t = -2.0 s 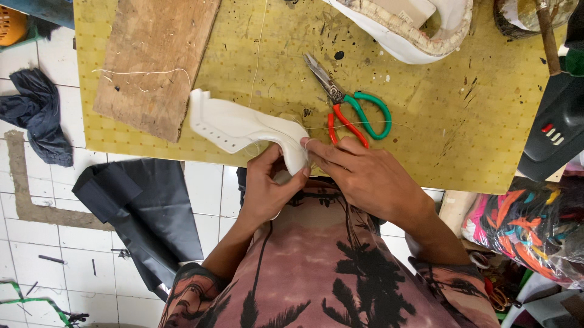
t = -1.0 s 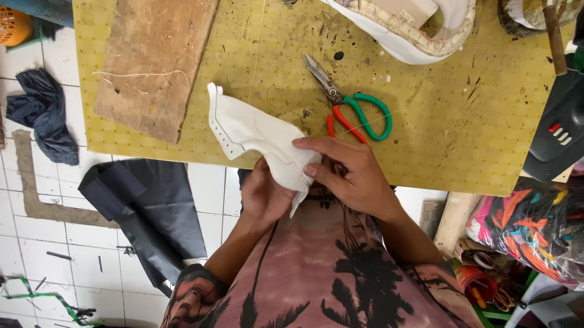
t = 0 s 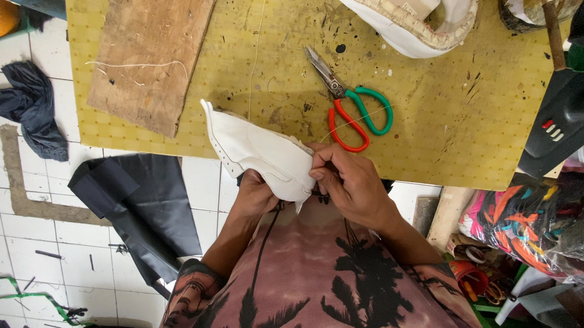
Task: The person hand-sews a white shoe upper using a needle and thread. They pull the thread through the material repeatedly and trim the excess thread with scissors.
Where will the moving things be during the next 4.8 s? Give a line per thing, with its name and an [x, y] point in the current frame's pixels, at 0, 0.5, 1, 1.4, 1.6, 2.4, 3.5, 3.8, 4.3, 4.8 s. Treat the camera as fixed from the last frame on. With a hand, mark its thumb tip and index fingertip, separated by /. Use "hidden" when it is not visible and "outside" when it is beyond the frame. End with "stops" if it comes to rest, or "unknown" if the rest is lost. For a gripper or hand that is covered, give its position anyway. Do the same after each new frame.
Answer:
white shoe upper: [264, 153] [262, 154] [271, 148] [279, 156] [279, 154] [282, 156] [273, 154] stops
sewing needle with thread: hidden hidden hidden hidden hidden [326, 197] [355, 119] [326, 152] [310, 181] [311, 179]
left hand: [284, 180]/[285, 154] [282, 181]/[282, 153] [298, 186]/[297, 167] [298, 195]/[297, 180] [301, 195]/[298, 183] [299, 191]/[296, 178] [294, 183]/[286, 155] [295, 180]/[289, 161] stops
right hand: [312, 168]/[313, 173] [308, 173]/[300, 162] [316, 167]/[308, 156] [322, 177]/[307, 137] [325, 177]/[320, 147] [329, 193]/[323, 192] [372, 128]/[380, 103] [346, 179]/[328, 153] [330, 192]/[313, 177] [331, 190]/[314, 176]

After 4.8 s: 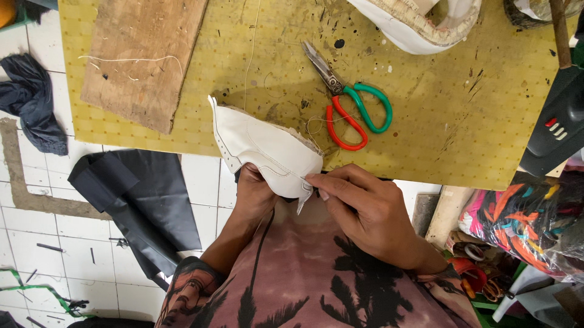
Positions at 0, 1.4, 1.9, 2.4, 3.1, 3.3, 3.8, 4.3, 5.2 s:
white shoe upper: [268, 149] [273, 143] [272, 144] [279, 134] [278, 122] [277, 123] [277, 116] stops
sewing needle with thread: [306, 179] [323, 166] [321, 161] [314, 154] [305, 146] [305, 146] [329, 139] [335, 143] [337, 151]
left hand: [290, 177]/[284, 160] [309, 166]/[307, 154] [304, 166]/[307, 162] [321, 162]/[323, 165] [316, 144]/[321, 148] [314, 152]/[318, 153] [316, 151]/[320, 142] [330, 160]/[317, 153] [330, 156]/[322, 152]
right hand: [326, 191]/[309, 177] [334, 171]/[325, 169] [328, 164]/[332, 169] [334, 158]/[342, 161] [338, 145]/[340, 150] [339, 145]/[338, 151] [334, 137]/[333, 145] [341, 142]/[336, 146] [345, 164]/[342, 135]

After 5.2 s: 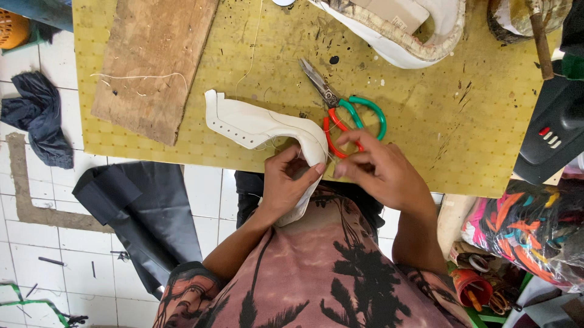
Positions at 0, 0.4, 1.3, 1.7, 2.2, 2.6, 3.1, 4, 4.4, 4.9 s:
white shoe upper: [276, 125] [277, 126] [272, 144] [276, 144] [279, 140] [273, 155] [272, 162] [273, 166] [273, 168] [273, 161]
sewing needle with thread: [332, 158] hidden hidden [253, 166] [287, 165] [319, 164] [322, 165] [315, 167] [315, 168] [328, 143]
left hand: [325, 162]/[318, 159] [319, 171]/[311, 169] [293, 192]/[293, 172] [234, 185]/[253, 170] [293, 182]/[298, 162] [295, 186]/[291, 173] [292, 194]/[287, 180] [288, 199]/[283, 190] [292, 196]/[286, 190] [289, 190]/[284, 187]
right hand: [340, 170]/[337, 143] [335, 150]/[318, 131] [389, 146]/[386, 139] [315, 178]/[318, 148] [314, 171]/[315, 158] [314, 173]/[315, 171] [321, 171]/[321, 172] [323, 182]/[320, 196] [322, 184]/[321, 197] [361, 154]/[351, 132]

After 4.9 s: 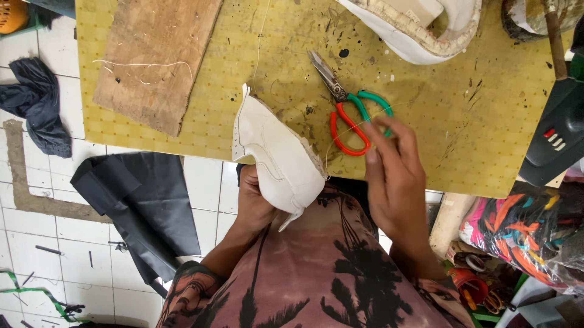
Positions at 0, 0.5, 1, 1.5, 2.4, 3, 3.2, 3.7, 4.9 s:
white shoe upper: [279, 157] [286, 145] [283, 144] [278, 144] [270, 147] [260, 148] [260, 149] [271, 152] [279, 129]
sewing needle with thread: [338, 139] [316, 183] [317, 175] [317, 174] [313, 175] [315, 175] [319, 177] [327, 174] [326, 153]
left hand: [295, 186]/[290, 183] [306, 173]/[303, 170] [303, 172]/[300, 164] [300, 175]/[296, 158] [297, 175]/[291, 152] [300, 174]/[296, 166] [304, 180]/[297, 163] [312, 176]/[309, 162] [319, 156]/[319, 150]
right hand: [372, 151]/[362, 128] [329, 203]/[324, 180] [332, 186]/[319, 175] [334, 183]/[322, 173] [334, 185]/[319, 176] [333, 188]/[321, 175] [333, 188]/[324, 177] [333, 178]/[334, 181] [332, 154]/[339, 160]

